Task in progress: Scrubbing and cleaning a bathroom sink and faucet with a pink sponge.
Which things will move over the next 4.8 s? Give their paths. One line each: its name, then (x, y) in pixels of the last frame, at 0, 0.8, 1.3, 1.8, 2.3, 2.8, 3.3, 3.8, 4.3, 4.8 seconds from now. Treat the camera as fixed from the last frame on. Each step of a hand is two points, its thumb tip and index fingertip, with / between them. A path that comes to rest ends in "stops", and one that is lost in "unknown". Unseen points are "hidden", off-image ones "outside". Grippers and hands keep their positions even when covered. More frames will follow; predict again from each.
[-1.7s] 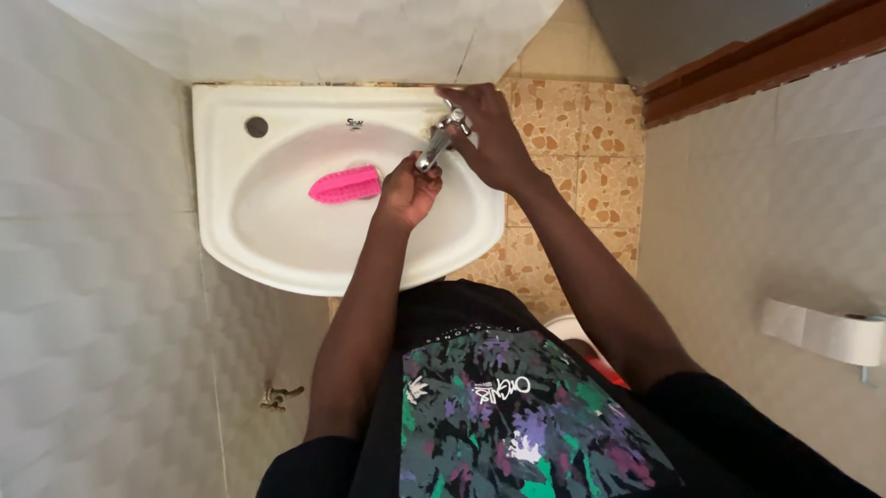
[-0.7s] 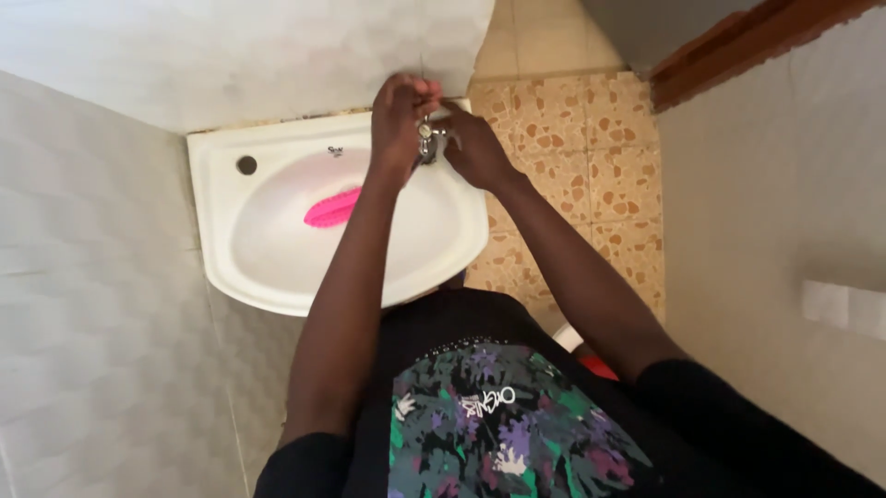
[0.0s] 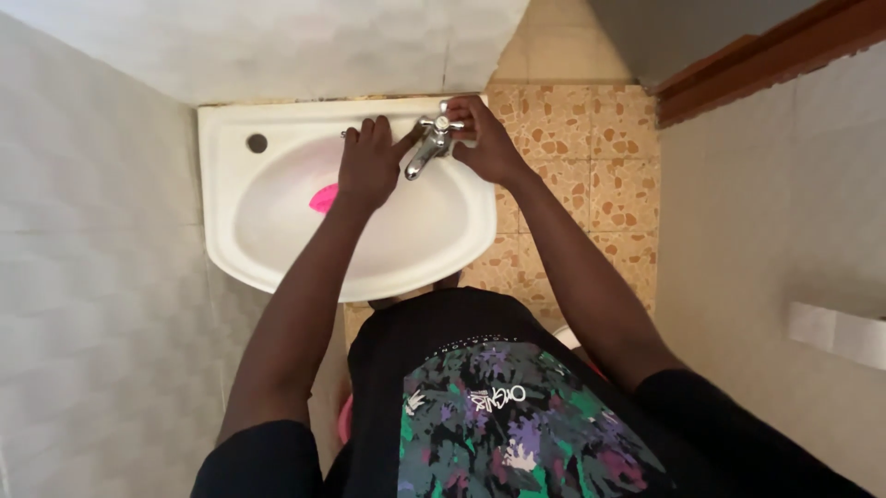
chrome cross-shaped tap handle: (442, 123) (442, 123) (442, 123) (442, 123) (442, 123) (442, 123) (442, 123) (442, 123) (424, 120) (436, 118)
left hand: (393, 160)/(423, 129) (393, 155)/(393, 130) (402, 175)/(428, 127) (412, 182)/(415, 137) (417, 186)/(411, 187) (415, 168)/(414, 120) (420, 151)/(423, 143) (399, 187)/(398, 188) (407, 157)/(413, 160) (372, 161)/(373, 166)
right hand: (453, 151)/(448, 106) (434, 150)/(443, 96) (461, 158)/(475, 97) (457, 197)/(464, 146) (452, 190)/(445, 146) (457, 194)/(442, 149) (458, 200)/(446, 153) (475, 165)/(472, 148) (432, 135)/(413, 118) (470, 128)/(470, 101)

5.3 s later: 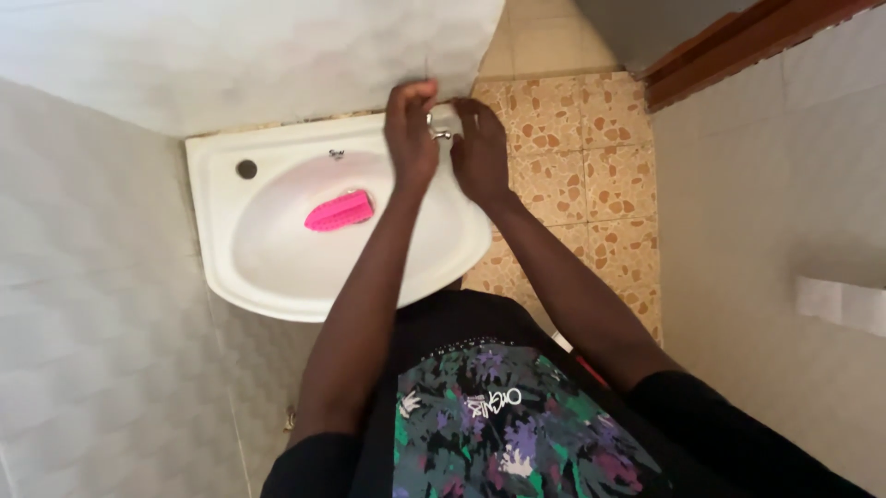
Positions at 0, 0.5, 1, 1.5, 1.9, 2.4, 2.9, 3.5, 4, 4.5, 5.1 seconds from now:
chrome cross-shaped tap handle: (435, 131) (435, 131) (435, 131) (435, 131) (435, 131) (406, 132) (391, 148) (386, 139) stops
left hand: (411, 95)/(428, 89) (396, 146)/(410, 118) (380, 192)/(399, 151) (393, 214)/(390, 188) (380, 222)/(377, 206) (374, 168)/(386, 175) (385, 170)/(391, 175) (422, 177)/(435, 178) (391, 246)/(389, 227) (365, 244)/(357, 229) (366, 228)/(363, 225)
right hand: (459, 139)/(455, 102) (463, 146)/(433, 124) (442, 176)/(434, 133) (449, 223)/(447, 172) (458, 223)/(448, 176) (401, 145)/(397, 122) (409, 152)/(394, 144) (438, 188)/(424, 149) (415, 251)/(417, 220) (378, 273)/(366, 236) (382, 229)/(382, 209)

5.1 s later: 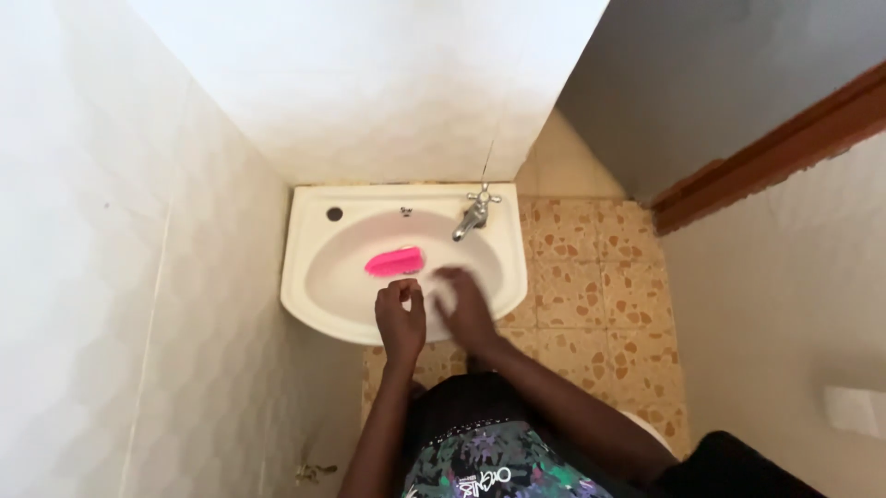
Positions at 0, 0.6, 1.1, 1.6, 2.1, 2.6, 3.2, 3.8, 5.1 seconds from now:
chrome cross-shaped tap handle: (483, 196) (467, 200) (464, 216) (451, 210) (451, 210) (451, 210) (455, 192) (434, 196) (434, 196)
left hand: (417, 288)/(413, 285) (424, 237)/(434, 241) (432, 249)/(438, 251) (455, 265)/(460, 260) (406, 331)/(401, 313) (454, 205)/(416, 182) (467, 207)/(475, 185) (294, 336)/(292, 328) (282, 320)/(267, 320)
right hand: (433, 289)/(434, 272) (465, 223)/(454, 206) (467, 235)/(455, 219) (474, 291)/(469, 249) (414, 323)/(420, 319) (421, 237)/(416, 248) (419, 253)/(417, 261) (327, 348)/(303, 336) (307, 261)/(296, 245)

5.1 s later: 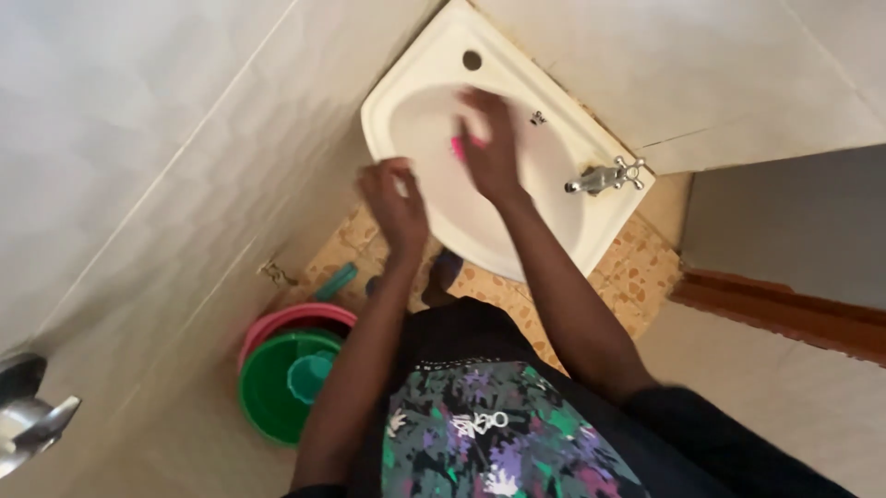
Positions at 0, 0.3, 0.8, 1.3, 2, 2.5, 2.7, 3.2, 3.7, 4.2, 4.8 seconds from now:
chrome cross-shaped tap handle: (629, 173) (614, 179) (601, 178) (616, 181) (622, 184) (624, 185) (613, 181) (616, 183) (624, 185) (607, 179) (617, 186)
left hand: (401, 160)/(386, 148) (513, 177)/(515, 185) (528, 175)/(532, 182) (444, 150)/(449, 155) (449, 104)/(435, 54) (485, 150)/(486, 142) (520, 171)/(522, 178) (522, 183)/(522, 191) (509, 104)/(517, 106) (522, 184)/(524, 193) (503, 185)/(502, 189)
right hand: (459, 123)/(462, 99) (610, 176)/(621, 163) (593, 185)/(588, 170) (604, 177)/(614, 167) (609, 177)/(621, 163) (609, 182)/(617, 163) (600, 187)/(600, 165) (596, 187)/(598, 168) (606, 185)/(611, 167) (594, 186)/(590, 168) (600, 185)/(608, 170)

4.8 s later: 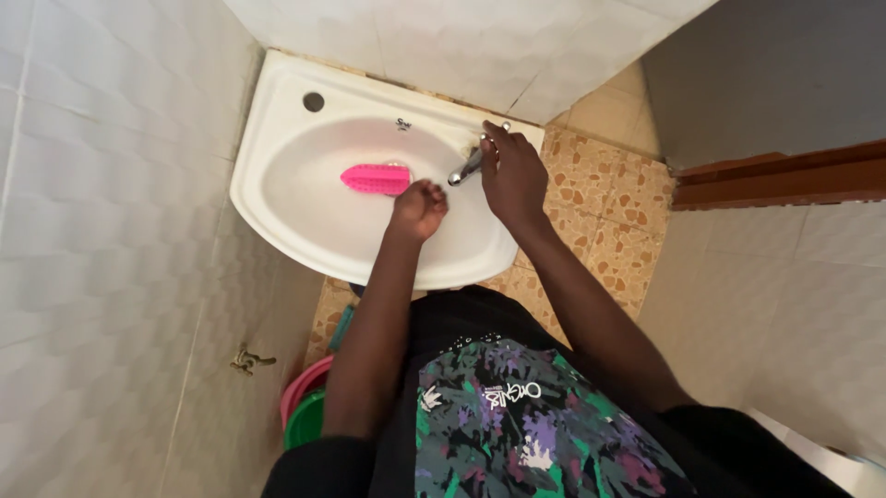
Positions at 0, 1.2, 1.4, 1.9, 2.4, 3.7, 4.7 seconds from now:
chrome cross-shaped tap handle: (498, 140) (484, 144) (486, 148) (502, 140) (502, 142) (515, 143) (518, 136)
left hand: (428, 181)/(426, 185) (436, 174)/(442, 179) (436, 172)/(440, 178) (373, 156)/(378, 155) (429, 192)/(439, 194) (281, 107)/(291, 103) (362, 127)/(315, 84)
right hand: (484, 146)/(485, 129) (481, 158)/(466, 148) (484, 160)/(468, 153) (491, 144)/(487, 130) (492, 147)/(483, 131) (504, 145)/(502, 125) (511, 140)/(507, 122)

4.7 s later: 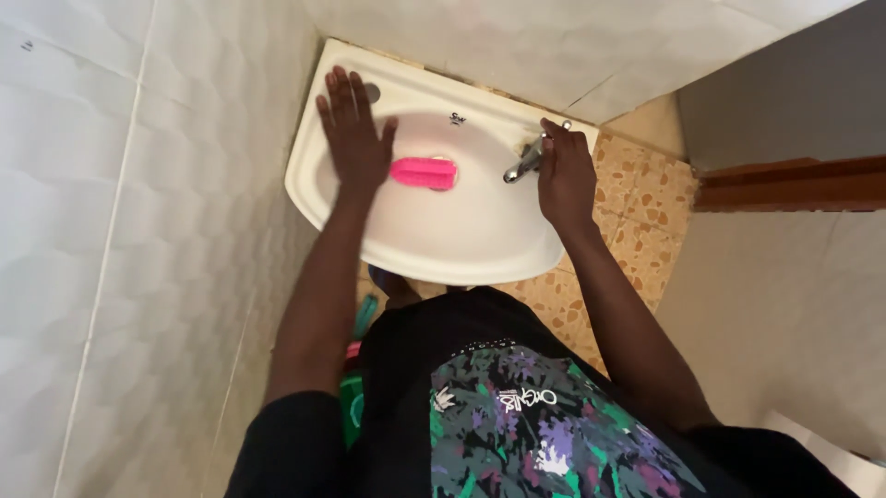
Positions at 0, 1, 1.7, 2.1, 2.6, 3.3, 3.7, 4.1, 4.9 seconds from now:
chrome cross-shaped tap handle: (558, 138) (528, 140) (532, 120) (532, 120) (532, 120) (552, 144) (546, 140) stops
left hand: (396, 119)/(353, 73) (473, 157)/(475, 162) (359, 175)/(361, 177) (327, 181)/(325, 163) (349, 163)/(347, 148) (562, 148)/(555, 130) (509, 130)/(499, 111) (460, 160)/(486, 160) (474, 165)/(472, 175)
right hand: (548, 142)/(545, 124) (524, 151)/(507, 138) (517, 163)/(545, 122) (371, 253)/(374, 208) (393, 157)/(394, 145) (494, 164)/(482, 156) (480, 163)/(474, 165) (478, 152)/(460, 152) (524, 131)/(534, 128)

